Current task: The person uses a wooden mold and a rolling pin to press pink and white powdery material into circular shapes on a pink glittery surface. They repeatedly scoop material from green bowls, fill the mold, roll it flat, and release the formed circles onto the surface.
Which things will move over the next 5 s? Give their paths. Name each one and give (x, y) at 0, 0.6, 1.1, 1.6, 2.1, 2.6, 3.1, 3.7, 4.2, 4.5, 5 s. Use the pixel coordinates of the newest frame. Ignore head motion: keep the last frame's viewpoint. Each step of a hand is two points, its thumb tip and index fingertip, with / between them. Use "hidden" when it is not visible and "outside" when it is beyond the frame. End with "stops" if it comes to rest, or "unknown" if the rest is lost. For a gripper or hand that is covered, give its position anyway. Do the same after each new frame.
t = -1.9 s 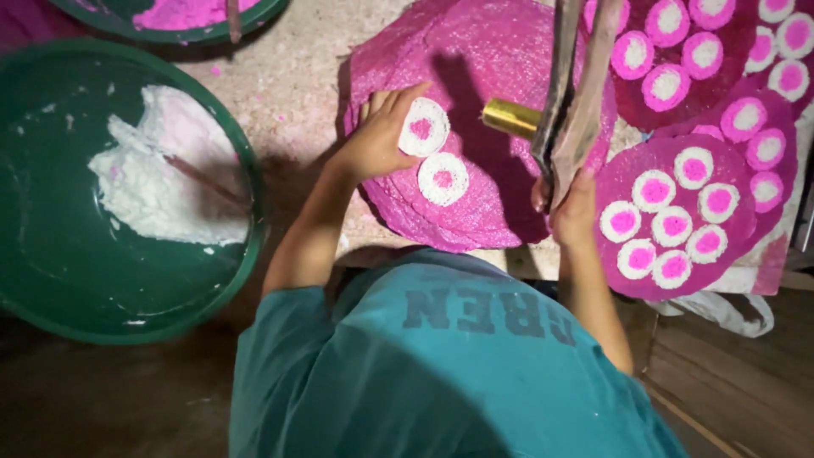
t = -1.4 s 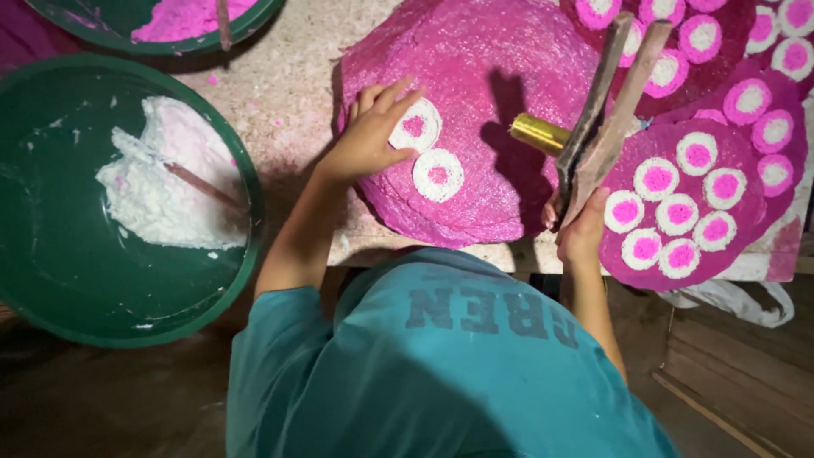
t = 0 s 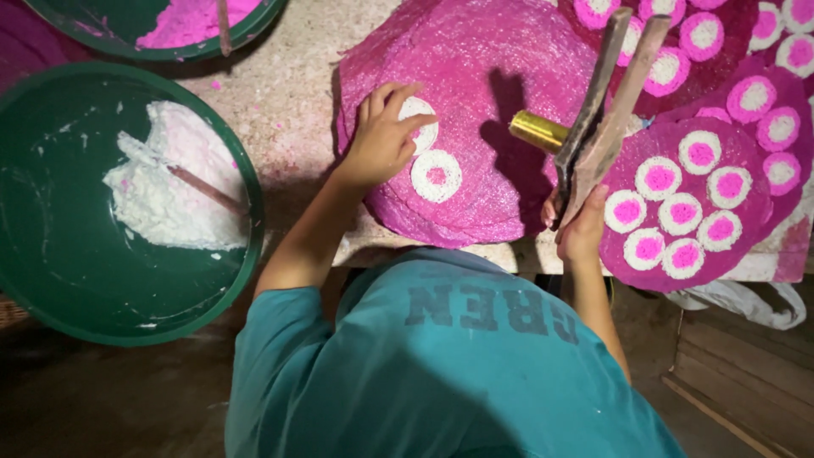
wooden press with brass nozzle: (588, 142) (583, 148) (595, 152) (474, 217) (352, 328) (19, 300) outside outside outside outside outside
thin plastic ring mold: (413, 125) (409, 126) (417, 99) (374, 94) stops
wooden spatula coated in white dough: (198, 184) (198, 184) (198, 184) (198, 184) (198, 184) (153, 151) (100, 112) (78, 188) (61, 247) (79, 230) (19, 276)
left hand: (408, 142)/(432, 126) (409, 164)/(410, 93) (418, 140)/(419, 59) (477, 217)/(502, 145) (328, 320)/(335, 277) outside/(58, 323) outside outside outside outside (24, 282)/outside
right hand: (609, 189)/(561, 188) (604, 192)/(557, 188) (610, 199)/(562, 195) (521, 263)/(547, 221) (402, 322)/(403, 298) outside (80, 143)/(90, 137) outside (42, 263)/(54, 256) (34, 246)/(56, 245) outside

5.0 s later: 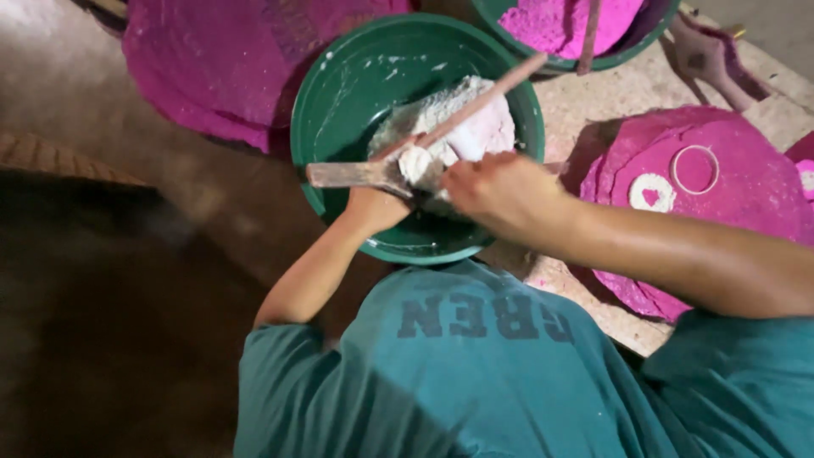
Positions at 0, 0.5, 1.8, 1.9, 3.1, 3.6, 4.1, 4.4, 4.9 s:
wooden press with brass nozzle: (407, 165) (407, 159) (382, 94) (399, 101) (675, 320) (712, 271) (765, 309) (802, 309) (798, 307)
wooden spatula coated in white dough: (445, 174) (443, 169) (456, 144) (462, 116) (508, 157) stops
stack of glittery pink round mats: (700, 204) (700, 204) (700, 204) (700, 204) (700, 204) (700, 204) (643, 204) (696, 216) (768, 212)
left hand: (424, 179)/(415, 130) (423, 173)/(410, 116) (416, 94)/(392, 50) (419, 99)/(401, 57) (678, 338)/(673, 307) (660, 230)/(700, 200) (560, 169)/(563, 153) (600, 243)/(584, 196) (611, 220)/(605, 171)
right hand: (471, 189)/(464, 177) (469, 189)/(470, 176) (486, 174)/(478, 154) (485, 150)/(479, 121) (709, 359)/(744, 347) (720, 384)/(711, 314) (696, 361)/(720, 331) (732, 360)/(740, 324) (735, 357)/(748, 320)

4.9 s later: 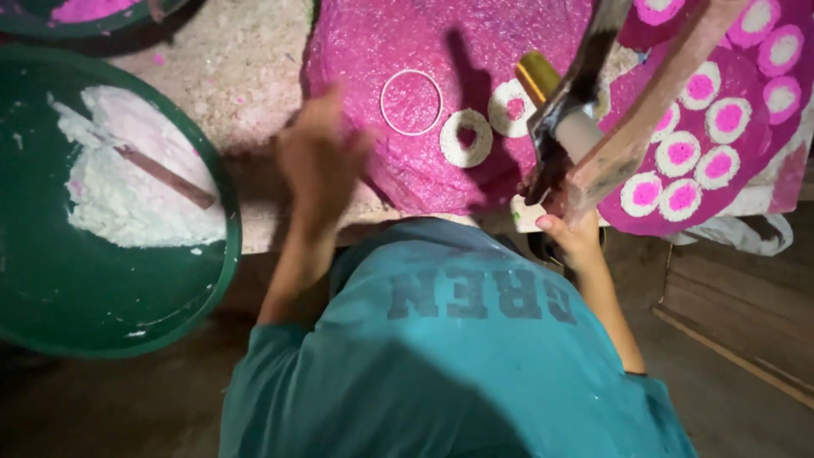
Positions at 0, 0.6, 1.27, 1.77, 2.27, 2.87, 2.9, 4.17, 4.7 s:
wooden press with brass nozzle: (582, 134) (570, 117) (479, 91) (464, 79) (435, 72) (597, 90) (598, 90) (484, 86) (407, 41)
thin plastic ring mold: (411, 102) (423, 101) (423, 115) (423, 115) (423, 115) (423, 110) (424, 109) (393, 76) (393, 76)
left hand: (378, 136)/(334, 83) (416, 142)/(404, 68) outside outside/(365, 8) outside/(344, 2) (422, 153)/(423, 57) (423, 153)/(425, 56) (317, 0)/outside outside
right hand: (543, 221)/(552, 165) (533, 203)/(547, 158) (554, 105)/(537, 145) (511, 100)/(523, 146) (475, 102)/(479, 120) (656, 141)/(582, 140) (658, 145)/(582, 141) (546, 109)/(504, 132) (457, 52)/(483, 93)

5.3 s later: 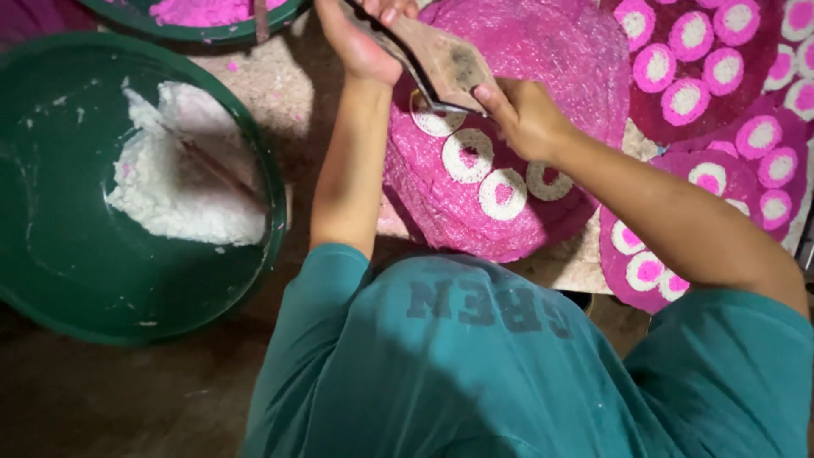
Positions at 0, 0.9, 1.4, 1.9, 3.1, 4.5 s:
wooden press with brass nozzle: (445, 70) (641, 142) (592, 168) (349, 325) outside outside
thin plastic ring mold: (438, 109) (423, 94) (418, 35) stops
wooden spatula coated in white dough: (216, 168) (216, 168) (216, 168) (216, 168) (28, 104) outside
right hand: (481, 86)/(487, 104) (671, 189)/(607, 188) (604, 253)/(586, 231) (393, 335)/(388, 288) (62, 107)/(82, 101) outside

